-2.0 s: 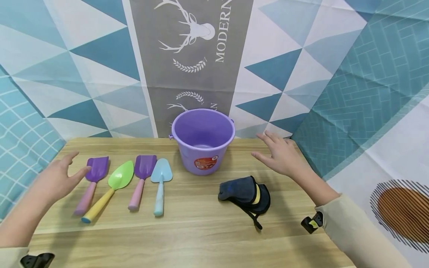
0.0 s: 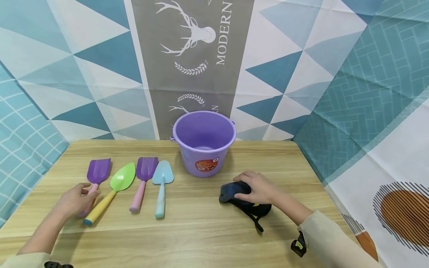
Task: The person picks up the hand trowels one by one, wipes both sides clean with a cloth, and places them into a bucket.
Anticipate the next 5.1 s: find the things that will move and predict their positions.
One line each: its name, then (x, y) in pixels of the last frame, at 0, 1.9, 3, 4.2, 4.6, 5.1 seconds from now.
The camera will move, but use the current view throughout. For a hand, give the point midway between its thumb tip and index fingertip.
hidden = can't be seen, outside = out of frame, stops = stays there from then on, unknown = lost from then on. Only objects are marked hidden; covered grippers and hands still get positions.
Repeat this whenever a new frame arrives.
purple trowel with pink handle: (95, 184) (94, 183) (92, 181) (110, 176) (115, 178) (127, 182)
dark grey and yellow cloth: (246, 199) (243, 199) (243, 198) (243, 197) (243, 192) (243, 188)
left hand: (85, 188) (81, 188) (78, 188) (93, 186) (100, 187) (109, 191)

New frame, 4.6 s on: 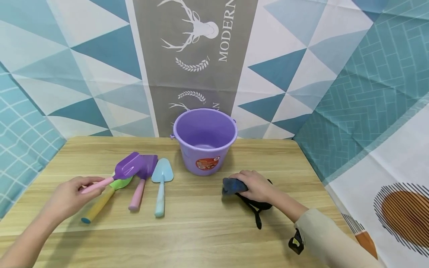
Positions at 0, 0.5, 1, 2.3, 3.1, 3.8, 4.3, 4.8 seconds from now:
purple trowel with pink handle: (115, 177) (126, 181) (140, 186) (168, 192) (185, 191) (190, 189) stops
dark grey and yellow cloth: (245, 192) (245, 188) (245, 187) (236, 185) (221, 188) (220, 188) (225, 188) (224, 187)
left hand: (98, 186) (108, 190) (121, 194) (150, 199) (169, 198) (175, 195) stops
right hand: (230, 187) (230, 184) (230, 182) (219, 181) (205, 188) (201, 192) (208, 193) (207, 191)

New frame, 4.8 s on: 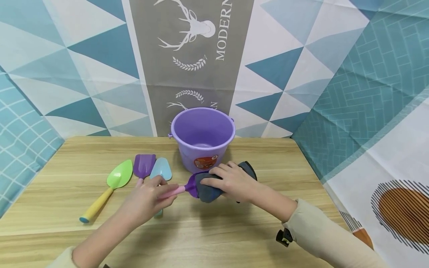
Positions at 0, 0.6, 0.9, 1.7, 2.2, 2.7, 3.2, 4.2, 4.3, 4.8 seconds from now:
purple trowel with pink handle: (187, 188) (192, 188) (188, 187) (187, 187) (184, 186) (189, 185) (183, 185) (182, 185) (180, 183) (181, 170)
dark grey and yellow cloth: (222, 185) (219, 186) (229, 180) (223, 182) (225, 179) (216, 185) (228, 180) (230, 176) (233, 175) (233, 170)
left hand: (172, 195) (176, 195) (171, 195) (171, 195) (167, 194) (173, 192) (167, 192) (164, 193) (161, 192) (163, 183)
right hand: (204, 190) (204, 188) (212, 184) (207, 185) (209, 183) (202, 192) (211, 185) (215, 176) (219, 171) (225, 157)

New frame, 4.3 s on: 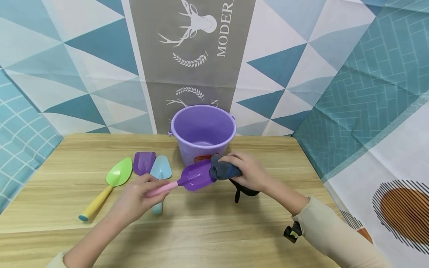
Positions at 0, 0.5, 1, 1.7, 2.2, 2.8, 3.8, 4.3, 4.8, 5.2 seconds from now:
purple trowel with pink handle: (180, 182) (181, 169) (190, 168) (191, 165) (194, 165) (193, 168) (194, 169) (193, 172) (191, 175) (191, 174)
dark grey and yellow cloth: (234, 174) (234, 169) (225, 164) (225, 163) (220, 166) (229, 155) (232, 155) (220, 174) (227, 162) (218, 177)
left hand: (161, 191) (163, 182) (176, 180) (177, 177) (180, 177) (178, 180) (177, 182) (176, 186) (171, 189) (175, 188)
right hand: (220, 170) (226, 156) (222, 151) (220, 158) (215, 161) (226, 150) (230, 149) (213, 171) (222, 157) (211, 172)

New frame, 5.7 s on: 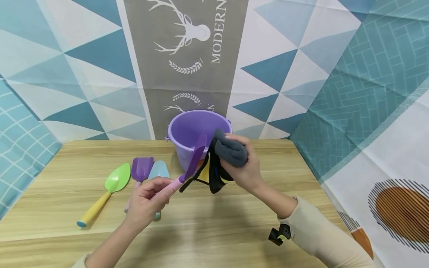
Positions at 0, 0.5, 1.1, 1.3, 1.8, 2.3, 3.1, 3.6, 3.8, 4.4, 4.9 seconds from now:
purple trowel with pink handle: (186, 176) (185, 178) (178, 173) (181, 176) (182, 174) (180, 170) (184, 169) (179, 160) (177, 158) (173, 149) (175, 147)
dark grey and yellow cloth: (224, 159) (217, 165) (216, 161) (219, 156) (213, 170) (220, 162) (211, 174) (216, 177) (216, 179) (218, 185) (219, 186)
left hand: (168, 189) (170, 190) (165, 186) (168, 188) (169, 188) (165, 184) (168, 182) (159, 177) (157, 175) (153, 163) (154, 159)
right hand: (220, 148) (210, 151) (211, 148) (214, 142) (205, 157) (215, 150) (200, 169) (203, 172) (205, 176) (206, 181) (206, 184)

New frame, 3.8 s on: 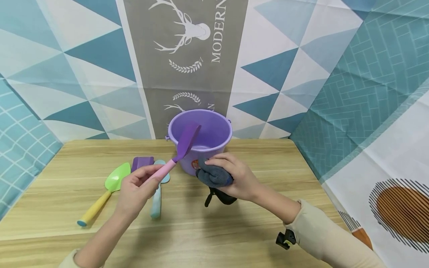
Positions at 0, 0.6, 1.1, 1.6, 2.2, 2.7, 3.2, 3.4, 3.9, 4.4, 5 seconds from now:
purple trowel with pink handle: (177, 158) (173, 149) (174, 146) (175, 140) (175, 137) (176, 138) stops
dark grey and yellow cloth: (216, 179) (218, 185) (219, 186) (220, 188) (220, 189) (219, 189) (220, 189) (220, 190) (221, 191) stops
left hand: (157, 175) (153, 162) (154, 159) (156, 151) (156, 143) (158, 138) (166, 133) (167, 131) (169, 130) (171, 126) (170, 120)
right hand: (205, 175) (206, 181) (205, 184) (205, 186) (204, 186) (204, 186) (204, 187) (204, 187) (205, 188) stops

